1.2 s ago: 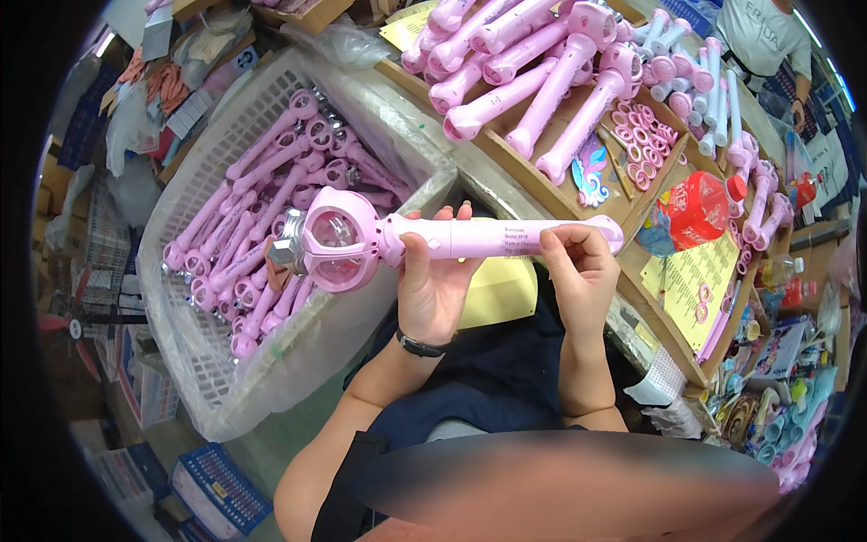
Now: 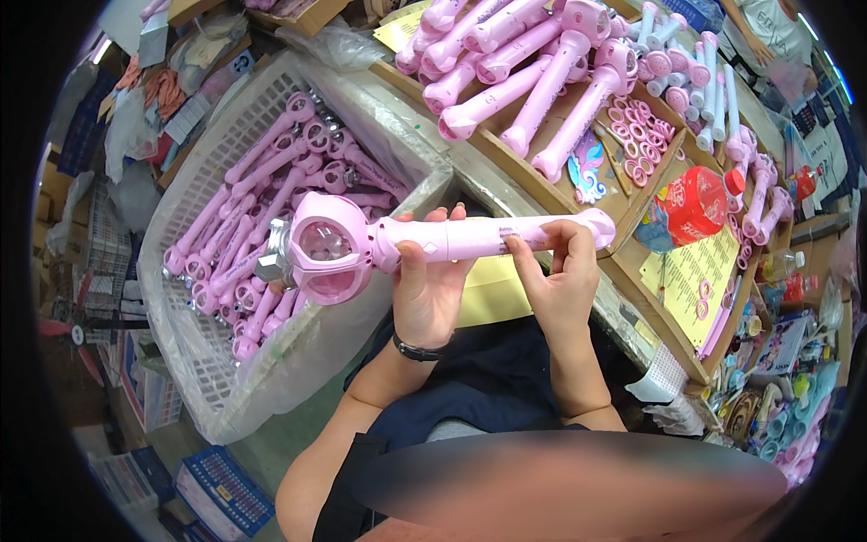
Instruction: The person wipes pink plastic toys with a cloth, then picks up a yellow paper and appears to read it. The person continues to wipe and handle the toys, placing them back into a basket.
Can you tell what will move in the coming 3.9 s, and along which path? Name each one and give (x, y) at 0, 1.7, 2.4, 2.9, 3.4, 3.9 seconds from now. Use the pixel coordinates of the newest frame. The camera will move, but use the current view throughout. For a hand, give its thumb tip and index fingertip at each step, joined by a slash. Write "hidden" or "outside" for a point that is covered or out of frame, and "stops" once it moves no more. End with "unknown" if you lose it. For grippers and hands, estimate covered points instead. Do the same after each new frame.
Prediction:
pink toy wand: (433, 243) (802, 225) (764, 169) (744, 177) stops
yellow label sheet: (490, 290) (484, 278) (469, 272) (460, 274) (459, 280) (460, 281)
left hand: (398, 252)/(405, 213) (497, 273)/(499, 258) (412, 262)/(387, 232) (416, 239)/(420, 238) (414, 227)/(417, 241) (414, 228)/(416, 240)
right hand: (522, 241)/(560, 214) (697, 304)/(692, 277) (759, 180)/(763, 185) (506, 266)/(504, 244) (431, 237)/(425, 217) (431, 237)/(426, 224)

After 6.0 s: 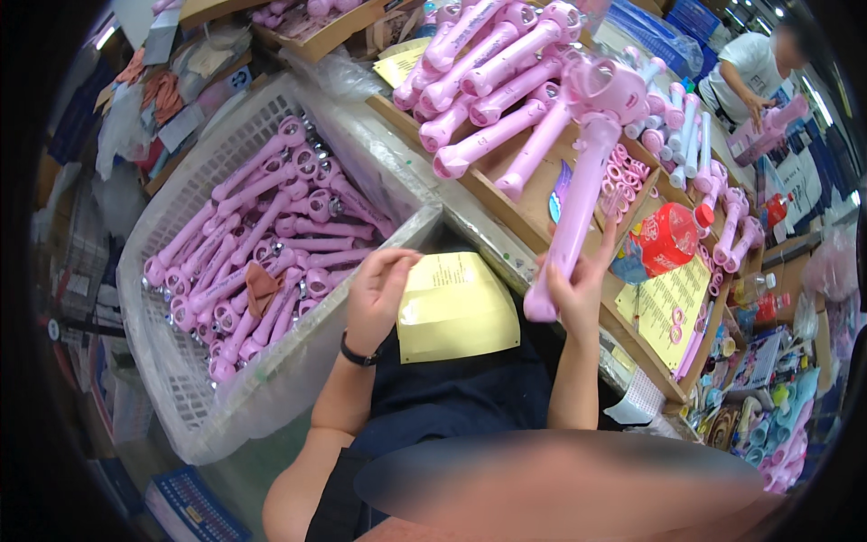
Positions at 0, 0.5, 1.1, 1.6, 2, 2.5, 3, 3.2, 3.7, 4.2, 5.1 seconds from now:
pink toy wand: (585, 183) (415, 282) (409, 275) (409, 273) (407, 272) (405, 278) (419, 153) (413, 158) (420, 195) (702, 216) (732, 223)
left hand: (402, 262)/(412, 252) (336, 301)/(399, 218) (342, 317)/(352, 243) unknown
right hand: (549, 264)/(608, 216) (550, 349)/(517, 268) (519, 265)/(518, 260) (515, 265)/(515, 261) (513, 264)/(514, 261) (500, 276)/(540, 247) (445, 282)/(471, 254) (434, 294)/(459, 267) (440, 342)/(438, 318) (640, 325)/(641, 294) (740, 216)/(745, 215)

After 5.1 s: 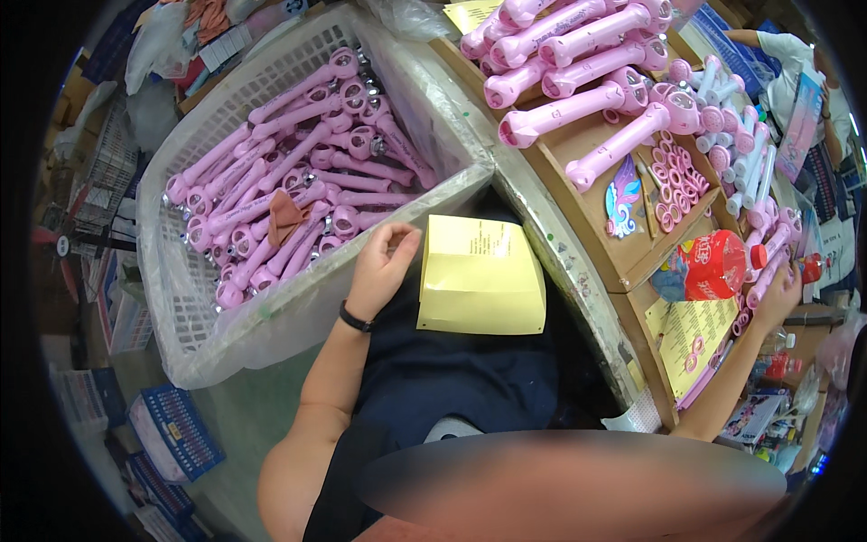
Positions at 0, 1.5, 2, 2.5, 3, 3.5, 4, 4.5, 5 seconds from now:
pink toy wand: (631, 137) (631, 137) (631, 137) (640, 133) (439, 249) (440, 246) (436, 254) (433, 256) (402, 226)
yellow label sheet: (481, 276) (468, 283) (473, 278) (481, 279) (487, 300) stops
left hand: (417, 237)/(413, 231) (441, 211)/(439, 212) (441, 210)/(438, 211) (424, 210)/(416, 193) (446, 269)/(469, 189) (437, 260)/(437, 216) (447, 275)/(437, 224) (448, 276)/(437, 226) (421, 253)/(434, 158)
right hand: (783, 265)/(786, 265) (470, 234)/(467, 213) (527, 264)/(511, 257) (593, 140)/(654, 147) (547, 344)/(570, 238) (560, 263)/(561, 259) (542, 254)/(543, 250) (525, 260)/(539, 256) (527, 305)/(544, 259)

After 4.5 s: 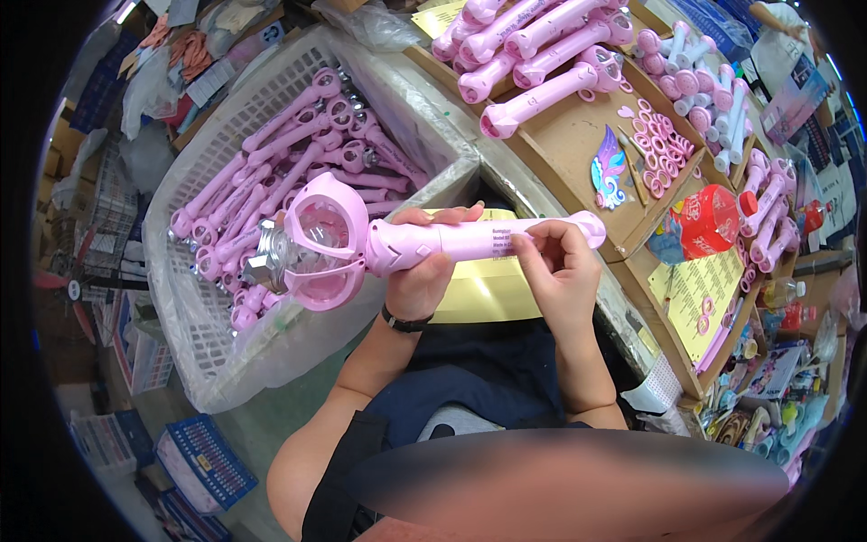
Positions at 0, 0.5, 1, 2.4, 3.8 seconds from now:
pink toy wand: (428, 245) (395, 221) (446, 129) (787, 229) (777, 226)
left hand: (444, 262)/(428, 216) (414, 240)/(415, 154) (420, 164)/(438, 136) (415, 247)/(411, 236) (433, 217)/(431, 213)
right hand: (517, 239)/(530, 234) (526, 284)/(536, 237) (459, 274)/(481, 242) (783, 226)/(779, 237) (489, 225)/(486, 209)

